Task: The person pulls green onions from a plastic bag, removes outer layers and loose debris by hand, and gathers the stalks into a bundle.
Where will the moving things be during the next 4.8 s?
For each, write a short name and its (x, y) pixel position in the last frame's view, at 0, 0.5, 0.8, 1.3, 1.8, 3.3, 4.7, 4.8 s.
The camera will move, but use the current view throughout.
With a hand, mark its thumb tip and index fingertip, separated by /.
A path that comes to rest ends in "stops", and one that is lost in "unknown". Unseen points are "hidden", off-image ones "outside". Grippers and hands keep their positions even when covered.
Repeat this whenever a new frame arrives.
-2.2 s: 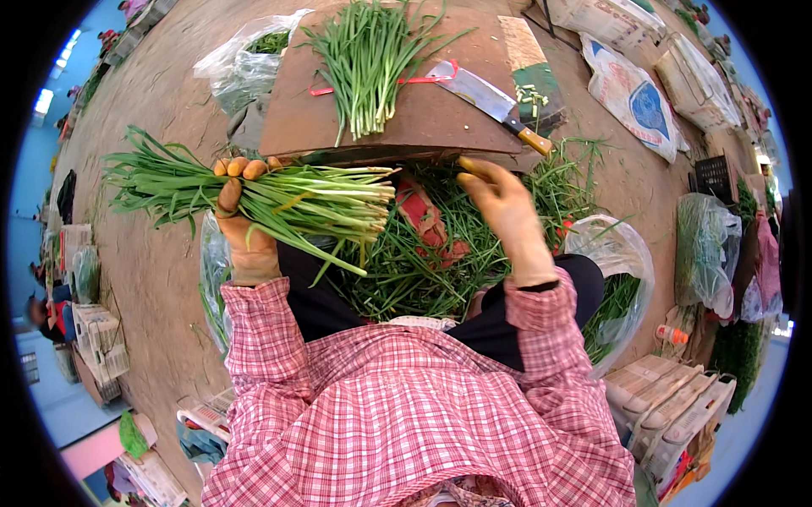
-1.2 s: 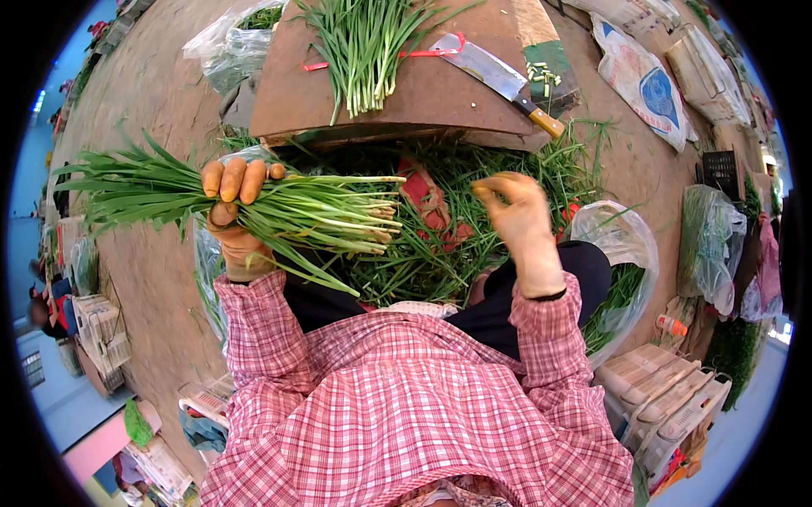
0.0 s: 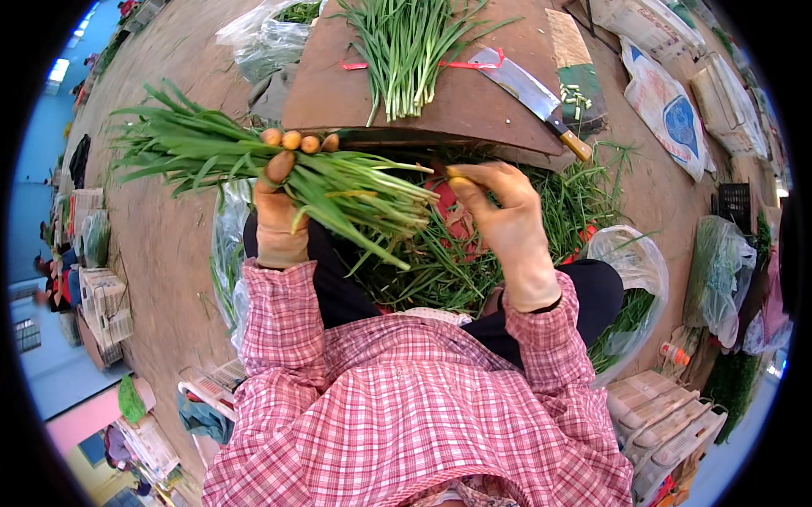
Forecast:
bunch of green onions: (279, 165) (283, 159) (286, 151) (280, 152) (267, 156) (277, 167) (270, 189) (267, 187)
left hand: (287, 162)/(273, 142) (288, 141)/(280, 130) (300, 134)/(294, 123) (289, 125)/(283, 123) (258, 124)/(256, 122) (245, 145)/(250, 139) (275, 195)/(253, 189) (285, 194)/(262, 184)
right hand: (451, 190)/(459, 175) (494, 193)/(498, 189) (439, 204)/(441, 202) (461, 210)/(456, 211) (480, 204)/(469, 209) (465, 205)/(473, 180) (423, 182)/(414, 168) (420, 167)/(414, 151)

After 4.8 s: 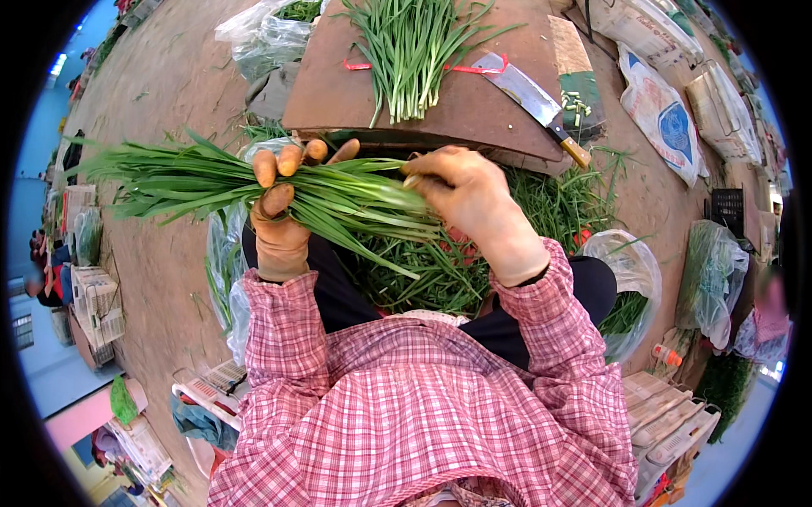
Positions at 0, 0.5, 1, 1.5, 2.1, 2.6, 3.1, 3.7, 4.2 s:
bunch of green onions: (273, 188) (286, 175) (263, 180) (245, 176) (253, 177) (270, 179) (310, 188) (291, 207) (287, 201)
red cloth rag: (459, 241) (459, 241) (459, 241) (459, 241) (459, 241) (459, 241) (477, 159) (461, 180) (417, 187)
left hand: (292, 195)/(267, 184) (323, 182)/(299, 172) (274, 189)/(255, 180) (278, 177)/(257, 166) (256, 174)/(239, 166) (254, 166)/(237, 162) (317, 183)/(298, 172) (294, 202)/(274, 189) (271, 201)/(253, 187)
right hand: (426, 171)/(421, 155) (413, 192)/(418, 181) (476, 175)/(480, 158) (384, 178)/(385, 162) (467, 165)/(467, 167) (486, 197)/(494, 188) (462, 206)/(467, 188) (459, 231)/(460, 214) (438, 219)/(431, 205)

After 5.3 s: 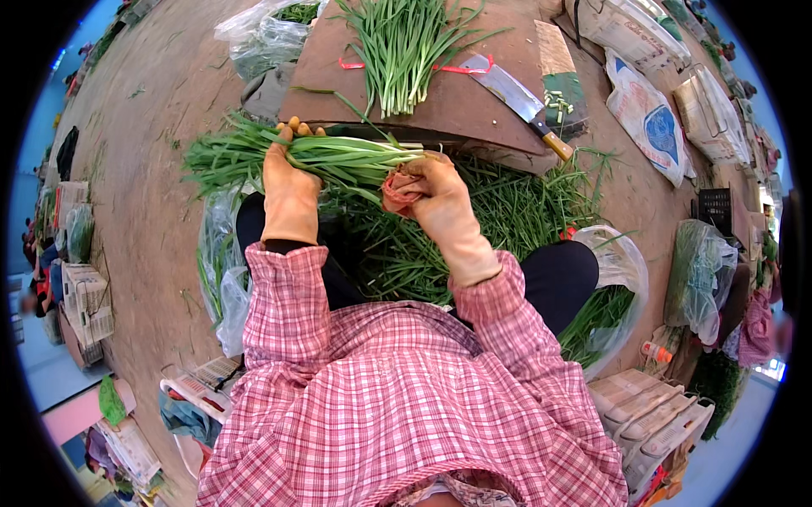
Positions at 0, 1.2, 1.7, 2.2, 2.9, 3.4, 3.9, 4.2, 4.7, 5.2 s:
bunch of green onions: (304, 157) (272, 143) (323, 142) (305, 140) (311, 147) (319, 139) (311, 153) (322, 153) (334, 152) (297, 148)
red cloth rag: (406, 186) (532, 203) (532, 203) (532, 203) (532, 203) (532, 203) (532, 203) (527, 204) (460, 179) (419, 183)
left hand: (282, 133)/(277, 131) (261, 117)/(262, 116) (306, 119)/(314, 108) (278, 122)/(286, 113) (276, 132)/(279, 126) (279, 119)/(280, 113) (273, 137)/(267, 117) (295, 136)/(292, 119) (314, 133)/(315, 118) (264, 136)/(259, 125)
right hand: (419, 188)/(414, 167) (448, 220)/(456, 201) (413, 183)/(407, 195) (423, 188)/(428, 176) (488, 147)/(471, 152) (363, 201)/(368, 200) (442, 171)/(437, 175) (528, 201)/(527, 202) (453, 203)/(461, 172) (430, 203)/(427, 173)

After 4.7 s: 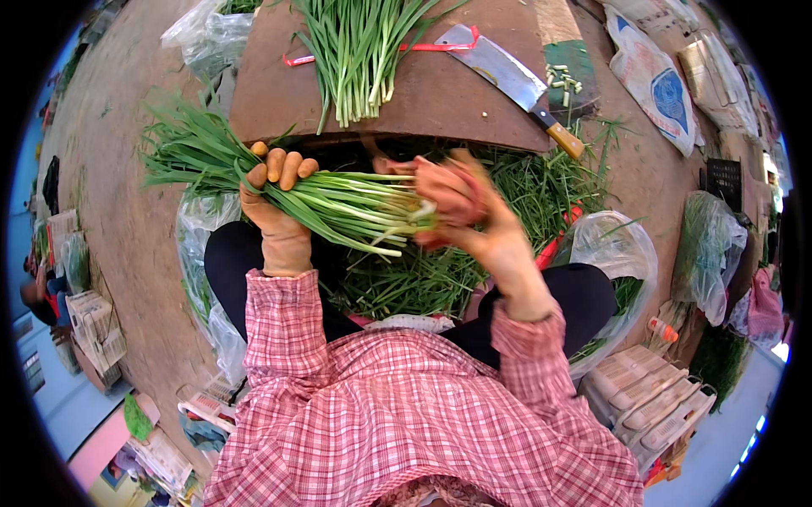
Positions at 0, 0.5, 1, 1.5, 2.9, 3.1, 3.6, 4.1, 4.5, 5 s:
bunch of green onions: (285, 188) (239, 198) (228, 226) (217, 234) (179, 277) (181, 271) (229, 213) (241, 191) (238, 220) (230, 215)
red cloth rag: (444, 194) (392, 209) (386, 192) (497, 209) stops
left hand: (258, 171)/(255, 151) (199, 195)/(192, 182) (186, 215)/(179, 199) (182, 232)/(177, 213) (144, 294)/(136, 282) (151, 276)/(144, 263) (170, 199)/(165, 183) (183, 184)/(176, 170) (193, 203)/(185, 182) (185, 199)/(179, 174)
right hand: (437, 226)/(445, 183) (406, 238)/(398, 204) (388, 217)/(386, 183) (423, 210)/(414, 206) (297, 217)/(287, 218) (325, 204)/(322, 217) (398, 202)/(382, 191) (412, 217)/(392, 207) (404, 195)/(398, 183) (446, 182)/(435, 174)

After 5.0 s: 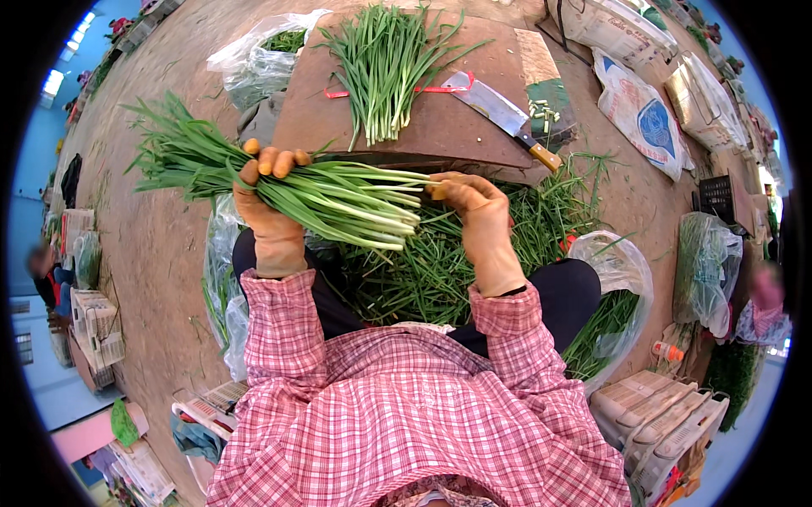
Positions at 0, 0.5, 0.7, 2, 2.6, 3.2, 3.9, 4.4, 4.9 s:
bunch of green onions: (282, 188) (274, 142) (344, 148) (633, 100) (381, 124) (360, 124) (337, 160) (328, 121) (396, 59)
left hand: (249, 167)/(248, 147) (232, 126)/(232, 123) (314, 124)/(327, 127) (389, 258)/(398, 231) (466, 140)/(490, 80) (373, 169)/(400, 144) (367, 176)/(382, 153) (345, 132)/(364, 104) (387, 76)/(363, 56)
right hand: (450, 185)/(442, 180) (406, 198)/(409, 169) (468, 130)/(468, 100) unknown

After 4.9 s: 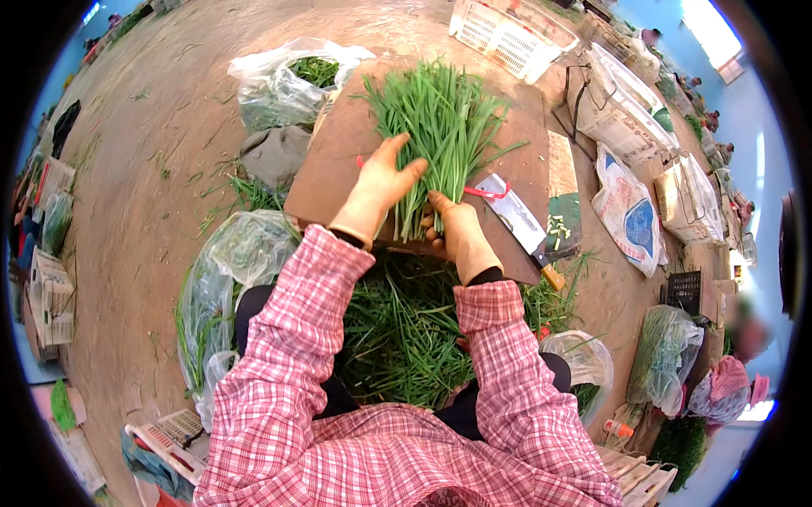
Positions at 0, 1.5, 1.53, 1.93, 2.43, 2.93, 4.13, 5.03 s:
bunch of green onions: (438, 146) (526, 207) stops
bunch of green onions: hidden (516, 414) (516, 414) (508, 413) (516, 404) (506, 405) (539, 411) (591, 387)
left hand: (426, 163)/(403, 129) (577, 278)/(583, 247) (587, 300)/(596, 270) (567, 393)/(585, 383) (564, 398)/(578, 387) (562, 400)/(575, 386) (522, 436)/(540, 439) (602, 405)/(610, 398)
right hand: (430, 193)/(426, 207) (498, 449)/(511, 448) (498, 447)/(511, 446) (472, 443)/(480, 447) (499, 432)/(503, 435) (472, 430)/(486, 434) (550, 453)/(541, 447) (554, 429)/(572, 430)

